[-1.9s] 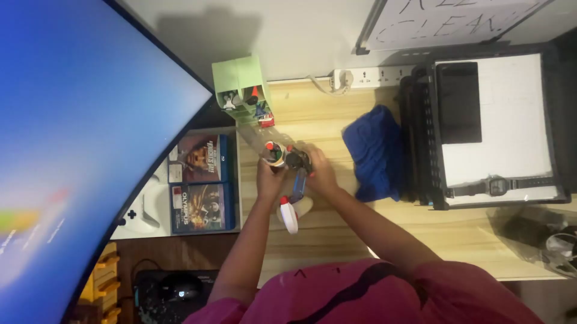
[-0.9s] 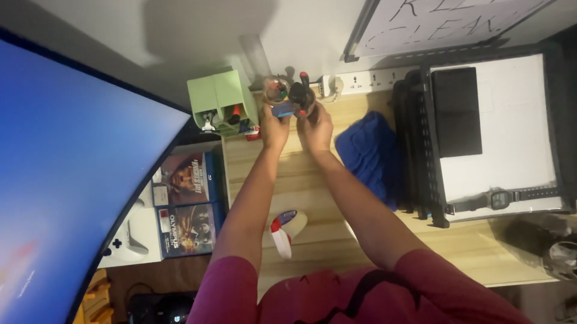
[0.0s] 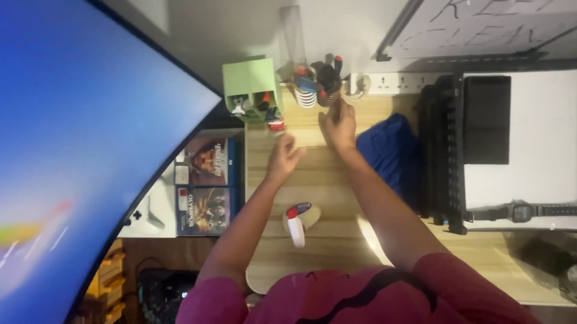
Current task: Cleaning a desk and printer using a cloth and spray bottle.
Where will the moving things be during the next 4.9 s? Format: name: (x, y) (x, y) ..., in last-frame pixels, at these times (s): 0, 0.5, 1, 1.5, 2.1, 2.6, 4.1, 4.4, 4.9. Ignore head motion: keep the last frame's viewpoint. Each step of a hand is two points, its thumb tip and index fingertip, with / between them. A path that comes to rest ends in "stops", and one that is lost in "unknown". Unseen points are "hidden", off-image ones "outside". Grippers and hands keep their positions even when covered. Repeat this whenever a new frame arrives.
dark striped pen cup: (328, 88) (329, 90) (327, 89) (326, 74) stops
green desk organizer: (252, 92) (265, 86) (262, 82) (269, 94) stops
yellow spray bottle with white trigger: (300, 220) (300, 220) (300, 220) (300, 220) (292, 231) outside outside stops
stack of tape rolls: hidden hidden hidden (253, 314) (253, 314) (253, 314) (276, 301) (301, 258) (313, 202)
left hand: (304, 151)/(291, 134) (293, 122)/(238, 109) (290, 114)/(242, 97) (270, 187)/(264, 173) (288, 251)/(276, 236) outside outside/(264, 315) (299, 277)/(281, 263) (309, 207)/(306, 196)
right hand: (322, 113)/(339, 95) (319, 129)/(323, 109) (314, 135)/(316, 112) (335, 186)/(325, 166) (303, 240)/(298, 218) outside/(275, 318) (296, 323)/outside (312, 278)/(307, 246) (323, 209)/(319, 195)

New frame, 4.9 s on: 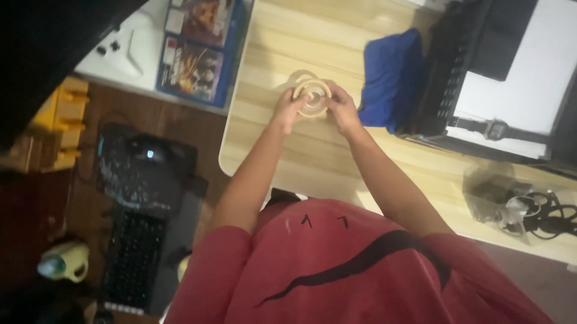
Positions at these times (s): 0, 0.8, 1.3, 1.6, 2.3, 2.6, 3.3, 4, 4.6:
stack of tape rolls: (312, 97) outside outside stops
blue cloth: (393, 81) (393, 81) (393, 81) (393, 81) (393, 81) (393, 81) (380, 89) (371, 70) (398, 32)
left hand: (309, 95)/(307, 87) outside outside outside outside outside (339, 17)/outside (337, 88)/(342, 67) (344, 73)/(351, 50)
right hand: (323, 98)/(323, 84) outside outside outside outside outside (394, 29)/(407, 12) (372, 44)/(370, 25) (413, 15)/outside

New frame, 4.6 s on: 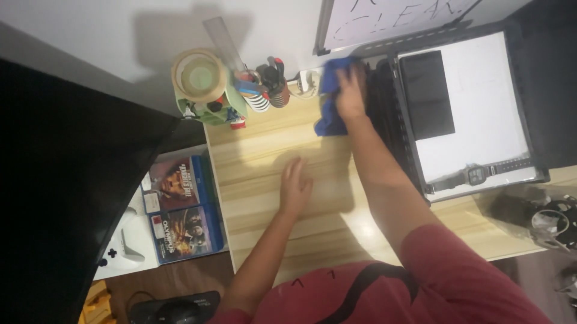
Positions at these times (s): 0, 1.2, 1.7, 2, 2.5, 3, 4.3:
blue cloth: (339, 95) (421, 243) (487, 232) (493, 229) (456, 254) (402, 272) outside
black stacked paper tray with contents: (462, 115) (462, 115) (453, 130) (446, 124) (379, 151) (290, 172) (263, 174)
left hand: (308, 179)/(304, 160) (364, 211)/(364, 194) (423, 203)/(405, 180) (405, 200)/(394, 187) (350, 231)/(342, 225) (274, 249)/(265, 239) outside
right hand: (342, 93)/(337, 70) (395, 241)/(397, 217) (471, 208)/(506, 192) (474, 198)/(499, 177) (413, 233)/(443, 211) (359, 259)/(370, 226) outside

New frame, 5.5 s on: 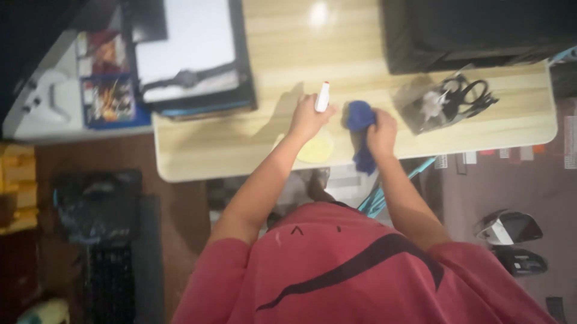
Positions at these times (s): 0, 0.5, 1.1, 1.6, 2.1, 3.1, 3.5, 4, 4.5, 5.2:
yellow spray bottle with white trigger: (316, 135) (311, 107) (291, 93) (284, 87) (282, 90) (258, 158) (242, 174) (256, 164) (297, 110) (310, 76)
blue cloth: (362, 131) (334, 112) outside outside (342, 37) (299, 92) (363, 122) (271, 134) (360, 64) outside
left hand: (334, 109)/(325, 110) (330, 78)/(317, 71) (305, 62)/(294, 50) (297, 54)/(286, 42) (296, 57)/(285, 45) (267, 135)/(255, 123) (248, 157)/(237, 145) (266, 152)/(257, 137) (315, 91)/(306, 77) (327, 41)/(315, 29)
right hand: (375, 125)/(373, 109) (320, 136)/(322, 127) (329, 7)/outside (331, 12)/outside (344, 54)/(341, 37) (298, 117)/(297, 95) (356, 133)/(363, 115) (272, 157)/(264, 137) (342, 70)/(360, 47) outside

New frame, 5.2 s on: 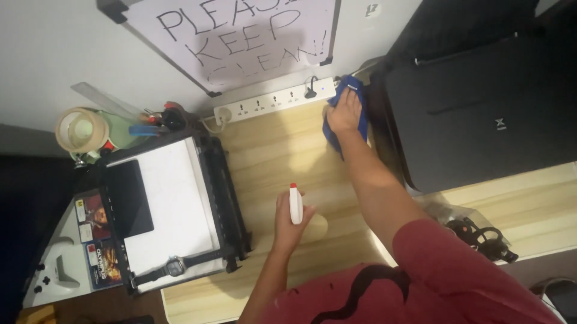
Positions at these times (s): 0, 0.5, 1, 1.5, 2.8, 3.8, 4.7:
yellow spray bottle with white trigger: (304, 216) (301, 218) (280, 204) (283, 210) (283, 202) (317, 198) (317, 198)
blue cloth: (346, 112) (346, 115) (272, 156) (319, 135) (340, 129) (339, 138) (297, 134)
left hand: (313, 208)/(299, 194) (309, 208)/(298, 195) (288, 197)/(271, 185) (289, 205)/(270, 194) (294, 200)/(276, 185) (292, 112)/(287, 88) (289, 98)/(285, 85)
right hand: (330, 107)/(349, 88) (329, 114)/(345, 92) (264, 175)/(252, 152) (315, 132)/(310, 113) (333, 128)/(343, 108) (332, 143)/(338, 120) (271, 130)/(272, 115)

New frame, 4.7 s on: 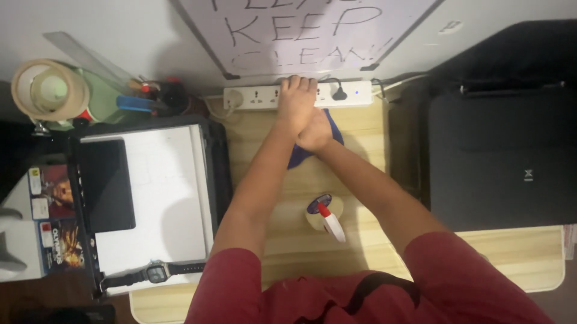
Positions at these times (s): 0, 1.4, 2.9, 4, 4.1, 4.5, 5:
yellow spray bottle with white trigger: (325, 215) (325, 215) (291, 273) (297, 263) stops
blue cloth: (315, 140) (364, 145) (367, 207) (363, 290) (381, 290) (467, 306) (510, 250)
clear container of cables: (468, 278) (468, 278) (468, 278) (468, 278) (468, 278) (468, 278) (421, 271)
left hand: (313, 96)/(312, 81) (322, 151)/(316, 138) (298, 282)/(283, 264) outside/(343, 317) outside/(366, 312) outside/(451, 287) (433, 298)/(402, 274)
right hand: (288, 130)/(289, 111) (352, 140)/(376, 117) (349, 209)/(367, 189) (352, 305)/(349, 287) (375, 309)/(373, 295) (496, 304)/(494, 292) (491, 254)/(512, 237)

